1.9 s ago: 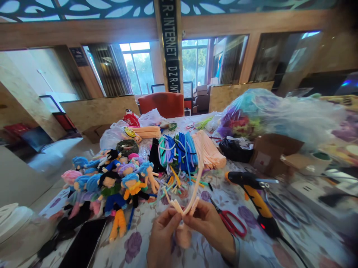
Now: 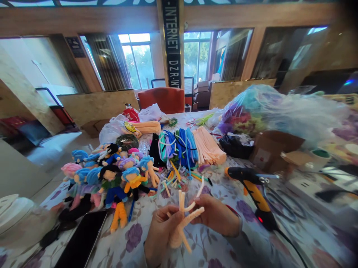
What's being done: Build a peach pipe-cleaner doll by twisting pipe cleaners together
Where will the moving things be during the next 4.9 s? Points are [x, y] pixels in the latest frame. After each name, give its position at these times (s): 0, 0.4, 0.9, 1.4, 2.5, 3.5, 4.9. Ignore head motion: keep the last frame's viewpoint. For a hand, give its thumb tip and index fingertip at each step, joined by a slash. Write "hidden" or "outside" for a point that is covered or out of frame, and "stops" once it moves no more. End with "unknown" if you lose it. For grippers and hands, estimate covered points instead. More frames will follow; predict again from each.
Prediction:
peach pipe-cleaner doll: [181, 223] [180, 222] [182, 225] [185, 220] [183, 219] [184, 219] [184, 233]
left hand: [184, 211]/[183, 214] [184, 212]/[184, 214] [184, 216]/[183, 221] [187, 219]/[189, 225] unknown
right hand: [194, 200]/[191, 207] [187, 208]/[185, 213] [187, 210]/[196, 209] [186, 212]/[184, 217] [184, 211]/[187, 223] [184, 213]/[191, 220] [186, 223]/[185, 226]

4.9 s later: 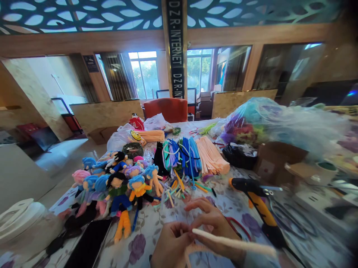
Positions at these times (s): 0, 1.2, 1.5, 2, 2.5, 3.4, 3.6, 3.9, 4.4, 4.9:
peach pipe-cleaner doll: [189, 244] [185, 236] [183, 236] [171, 218] [184, 225] [187, 230] [188, 232] [189, 235] [188, 234] [188, 232]
left hand: [199, 233]/[194, 236] [188, 222]/[187, 227] [186, 222]/[185, 228] [172, 208]/[170, 210] [186, 221]/[184, 226] [189, 224]/[191, 232] [190, 226]/[192, 234] [193, 227]/[194, 235] [193, 226]/[193, 229] [192, 227]/[191, 233]
right hand: [192, 233]/[190, 236] [196, 223]/[194, 226] [199, 216]/[196, 222] [202, 200]/[201, 206] [193, 221]/[190, 225] [192, 228]/[189, 225] [191, 231]/[189, 230] [192, 232]/[192, 233] [191, 222]/[192, 226] [191, 221]/[193, 228]

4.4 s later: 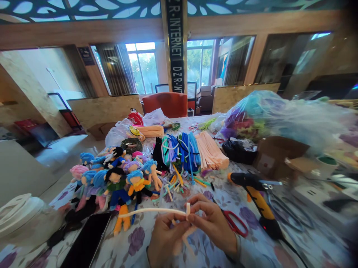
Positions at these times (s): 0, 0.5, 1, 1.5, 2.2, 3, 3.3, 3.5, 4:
left hand: [190, 220]/[191, 222] [190, 221]/[189, 226] [191, 220]/[189, 227] [186, 216]/[187, 217] [188, 226]/[191, 231] [188, 223]/[192, 222] [189, 216]/[188, 217] [187, 214]/[186, 213] [186, 215]/[185, 215]
right hand: [188, 216]/[189, 219] [188, 215]/[190, 221] [187, 214]/[189, 220] [195, 201]/[194, 200] [188, 226]/[180, 223] [187, 227]/[183, 232] [191, 224]/[185, 231] [189, 221]/[185, 224] [192, 206]/[191, 208]

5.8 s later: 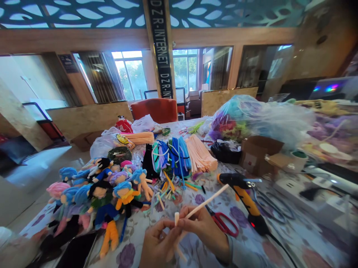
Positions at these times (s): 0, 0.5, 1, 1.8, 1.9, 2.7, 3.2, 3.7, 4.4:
peach pipe-cleaner doll: [176, 234] [176, 237] [176, 237] [174, 237] [173, 237] [168, 232] [173, 234] [178, 231] [177, 236]
left hand: [180, 227]/[180, 231] [179, 227]/[181, 231] [178, 228]/[178, 235] [177, 224]/[177, 225] [176, 224]/[175, 225] [169, 220]/[167, 224] [174, 230]/[171, 234] [178, 228]/[176, 235] [181, 230]/[180, 237]
right hand: [177, 224]/[180, 226] [177, 225]/[181, 225] [178, 226]/[183, 229] [184, 208]/[180, 214] [186, 206]/[183, 213] [186, 205]/[185, 221] [180, 232]/[180, 223] [179, 226]/[181, 229] [180, 234]/[176, 236]

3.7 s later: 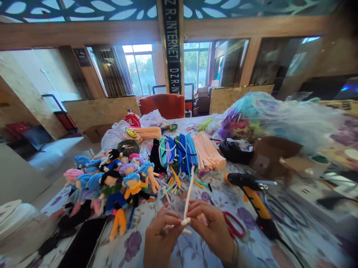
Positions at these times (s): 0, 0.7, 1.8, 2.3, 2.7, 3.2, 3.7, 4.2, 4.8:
peach pipe-cleaner doll: [185, 224] [184, 228] [181, 238] [181, 239] [182, 242] [183, 243] [184, 245] [181, 242] [178, 235]
left hand: [185, 221]/[183, 227] [188, 223]/[187, 229] [188, 223]/[187, 229] [189, 226]/[186, 231] [191, 229]/[189, 234] [193, 232]/[191, 236] [194, 234]/[193, 242] [190, 226]/[190, 231] [185, 218]/[184, 223]
right hand: [186, 219]/[187, 222] [186, 227]/[183, 228] [190, 216]/[185, 223] [193, 214]/[186, 220] [189, 215]/[183, 222] [191, 213]/[185, 221] [192, 219]/[181, 205] [188, 236]/[183, 240] [189, 214]/[188, 221]

